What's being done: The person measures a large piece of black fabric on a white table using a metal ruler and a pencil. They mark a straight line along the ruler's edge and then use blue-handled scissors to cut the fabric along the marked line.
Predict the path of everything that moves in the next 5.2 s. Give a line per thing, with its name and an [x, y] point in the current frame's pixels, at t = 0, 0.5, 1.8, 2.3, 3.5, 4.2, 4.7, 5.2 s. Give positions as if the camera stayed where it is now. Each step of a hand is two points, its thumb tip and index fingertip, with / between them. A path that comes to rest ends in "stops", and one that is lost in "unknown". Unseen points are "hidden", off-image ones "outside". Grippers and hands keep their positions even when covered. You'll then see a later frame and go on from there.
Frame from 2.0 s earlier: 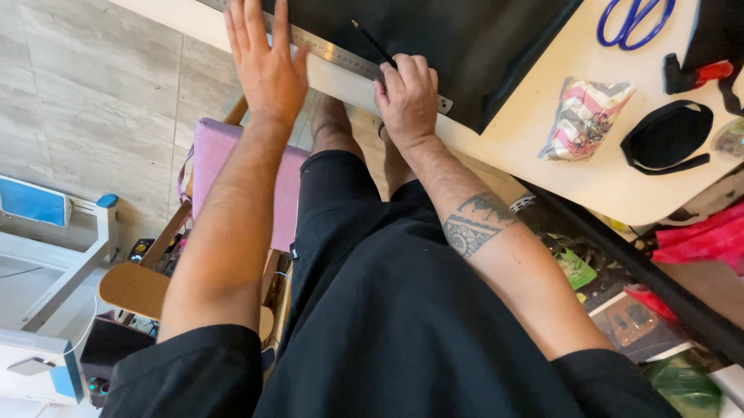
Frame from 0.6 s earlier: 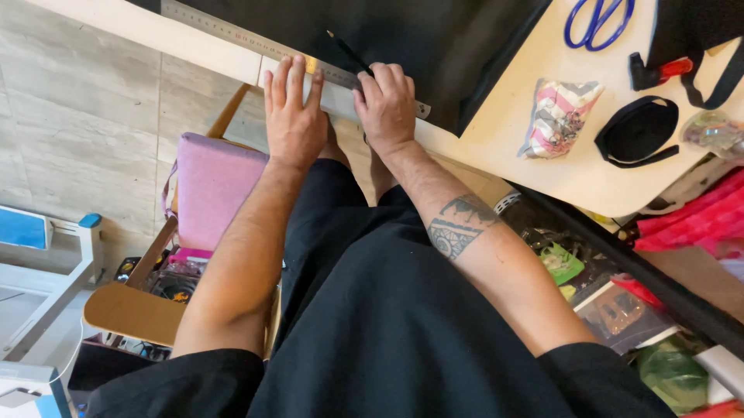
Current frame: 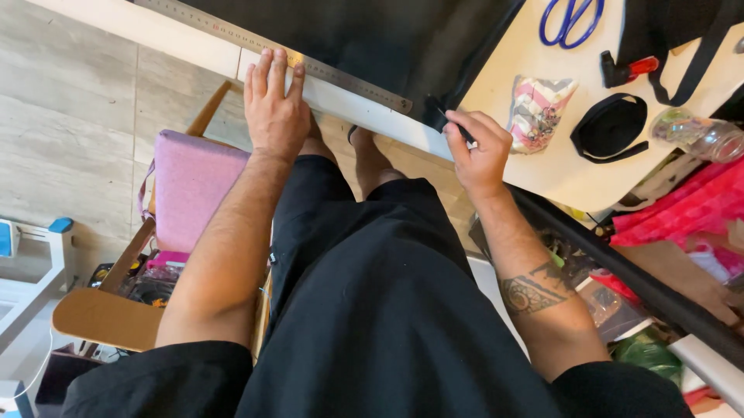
metal ruler: [277, 52] [282, 56] [281, 50] [249, 37] [260, 41] [231, 38] stops
black pencil: [453, 121] [452, 119] [372, 68] [352, 58] [283, 40] [200, 1] outside outside
left hand: [290, 90]/[300, 66] [292, 94]/[299, 65] [298, 94]/[300, 59] [299, 91]/[297, 56] [288, 54]/[229, 24] [252, 38]/[218, 24] [250, 36]/[219, 24] [242, 34]/[217, 23]
right hand: [451, 121]/[446, 114] [454, 113]/[447, 112] [359, 64]/[353, 66] [358, 58]/[348, 57] [295, 42]/[290, 42] [219, 2]/[214, 2] outside outside

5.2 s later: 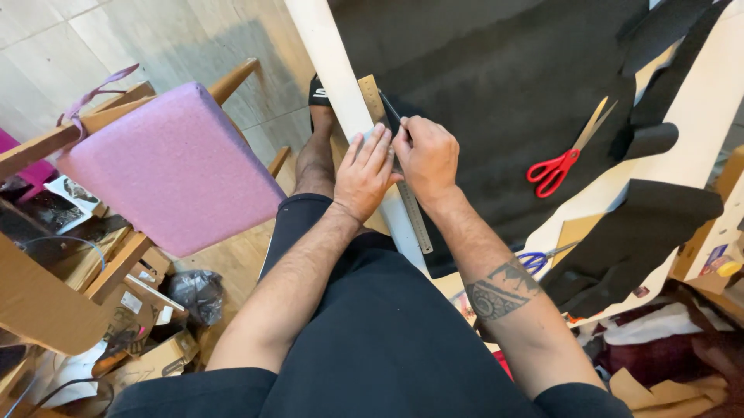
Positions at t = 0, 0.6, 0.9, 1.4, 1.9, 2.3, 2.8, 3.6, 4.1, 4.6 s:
metal ruler: [396, 165] [399, 168] [399, 177] [383, 212] [337, 112] outside outside outside stops
black pencil: [396, 116] [441, 125] [467, 204] [442, 248] [413, 196] [395, 126] [387, 123] [371, 114] stops
left hand: [411, 177]/[393, 146] [405, 178]/[394, 147] [398, 157]/[396, 155] [371, 192]/[371, 191] [251, 19]/[275, 23] outside outside outside outside outside
right hand: [404, 126]/[404, 126] [447, 145]/[449, 123] [463, 211]/[473, 203] [441, 244]/[438, 244] [401, 188]/[404, 182] [369, 111]/[371, 110] [366, 106]/[374, 110] [363, 103]/[377, 103] stops

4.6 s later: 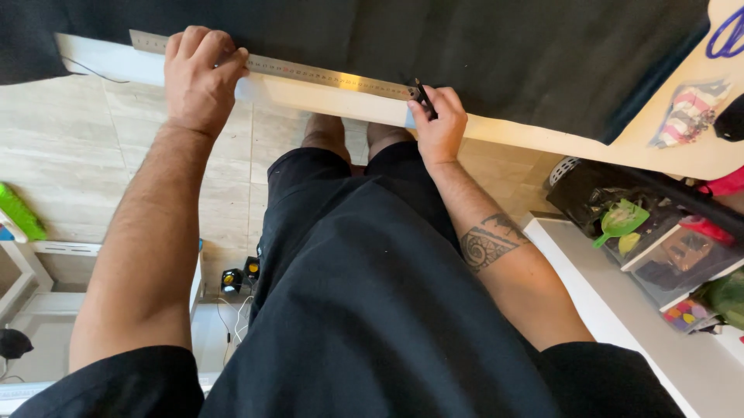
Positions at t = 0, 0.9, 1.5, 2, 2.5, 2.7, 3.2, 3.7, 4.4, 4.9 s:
left hand: [246, 64]/[245, 53] [242, 49]/[244, 57] [238, 50]/[235, 55] [238, 53]/[238, 51] [205, 50]/[206, 42] [205, 43]/[206, 35] [208, 41]/[204, 48] [197, 47]/[126, 26] [129, 50]/[127, 46] [144, 58]/[118, 33]

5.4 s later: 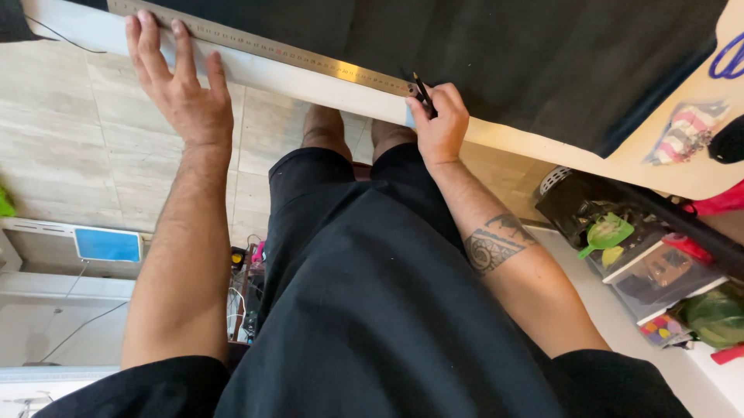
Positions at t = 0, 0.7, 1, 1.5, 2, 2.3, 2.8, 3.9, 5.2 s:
metal ruler: [267, 48] [269, 51] [270, 53] [277, 53] [281, 53] [289, 54] [264, 47] [246, 42] [241, 39]
black pencil: [425, 95] [439, 92] [430, 89] [431, 89] [430, 87] [399, 76] [325, 43] outside outside
left hand: [210, 46]/[180, 18] [281, 48]/[182, 19] [281, 47]/[178, 17] [278, 43]/[182, 24] [281, 44]/[183, 27] [281, 46]/[175, 31] [284, 43]/[187, 26] [286, 52]/[186, 21] [280, 56]/[187, 13]
right hand: [409, 97]/[422, 95] [443, 99]/[437, 85] [444, 96]/[437, 83] [444, 91]/[438, 84] [442, 84]/[442, 87] [407, 73]/[421, 76] [345, 39]/[331, 29] outside outside

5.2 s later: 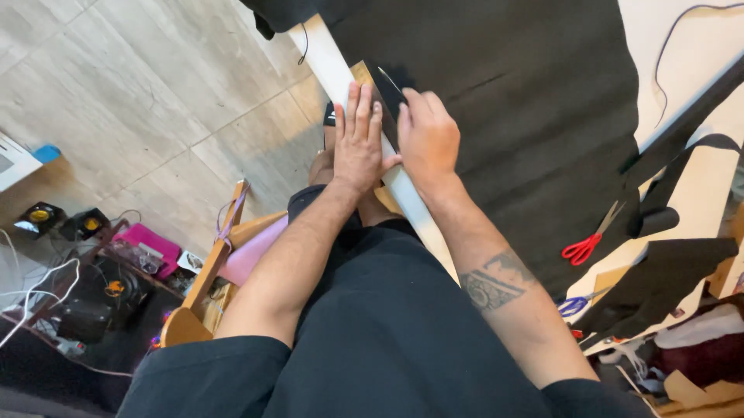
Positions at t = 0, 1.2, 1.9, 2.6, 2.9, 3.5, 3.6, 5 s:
metal ruler: [393, 137] [376, 105] [367, 89] [370, 94] [365, 92] [366, 92] [370, 96] [366, 74]
black pencil: [395, 86] [412, 163] [406, 166] [402, 171] [401, 168] [403, 169] [403, 169] [375, 69]
left hand: [402, 161]/[380, 102] [378, 75]/[366, 82] [351, 80]/[344, 29] [347, 77]/[344, 37] [348, 90]/[340, 48] [351, 79]/[340, 49] [343, 59]/[344, 50] [354, 59]/[350, 43]
right hand: [404, 105]/[404, 89] [416, 172]/[422, 164] [407, 170]/[418, 159] [409, 176]/[417, 157] [409, 174]/[416, 159] [408, 171]/[415, 159] [407, 172]/[416, 159] [392, 76]/[387, 70]

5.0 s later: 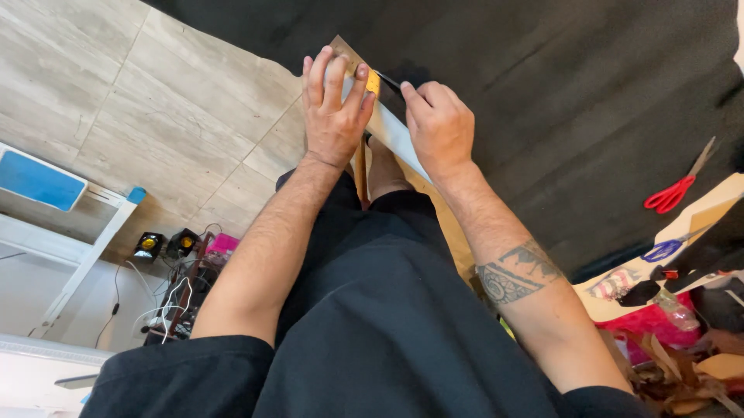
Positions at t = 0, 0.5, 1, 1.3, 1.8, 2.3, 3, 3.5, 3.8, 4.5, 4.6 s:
metal ruler: [386, 98] [378, 96] [383, 103] [411, 136] [421, 165] outside [555, 7] [555, 7] [555, 7] hidden hidden
black pencil: [394, 85] [365, 52] [376, 50] [496, 218] [451, 289] [579, 229] [584, 251] stops
blue-handled scissors: [675, 244] [675, 244] [675, 244] [675, 244] [675, 244] [675, 244] [673, 242] [638, 334] [567, 304] [603, 286] [599, 282]
left hand: [370, 87]/[363, 70] [368, 92]/[361, 72] [369, 91]/[362, 73] [394, 102]/[395, 94] [324, 172]/[327, 163] [543, 33]/[539, 29] [555, 162]/[581, 145] [518, 243]/[532, 240] [451, 254]/[457, 244] [453, 240]/[460, 226] [462, 238]/[470, 226]
right hand: [413, 92]/[407, 88] [381, 65]/[375, 51] [394, 68]/[386, 54] [494, 220]/[494, 210] [454, 295]/[454, 295] [577, 233]/[580, 239] [648, 244]/[664, 246] [609, 331]/[616, 318] [541, 302]/[559, 293] [585, 278]/[603, 284] [583, 279]/[598, 278]

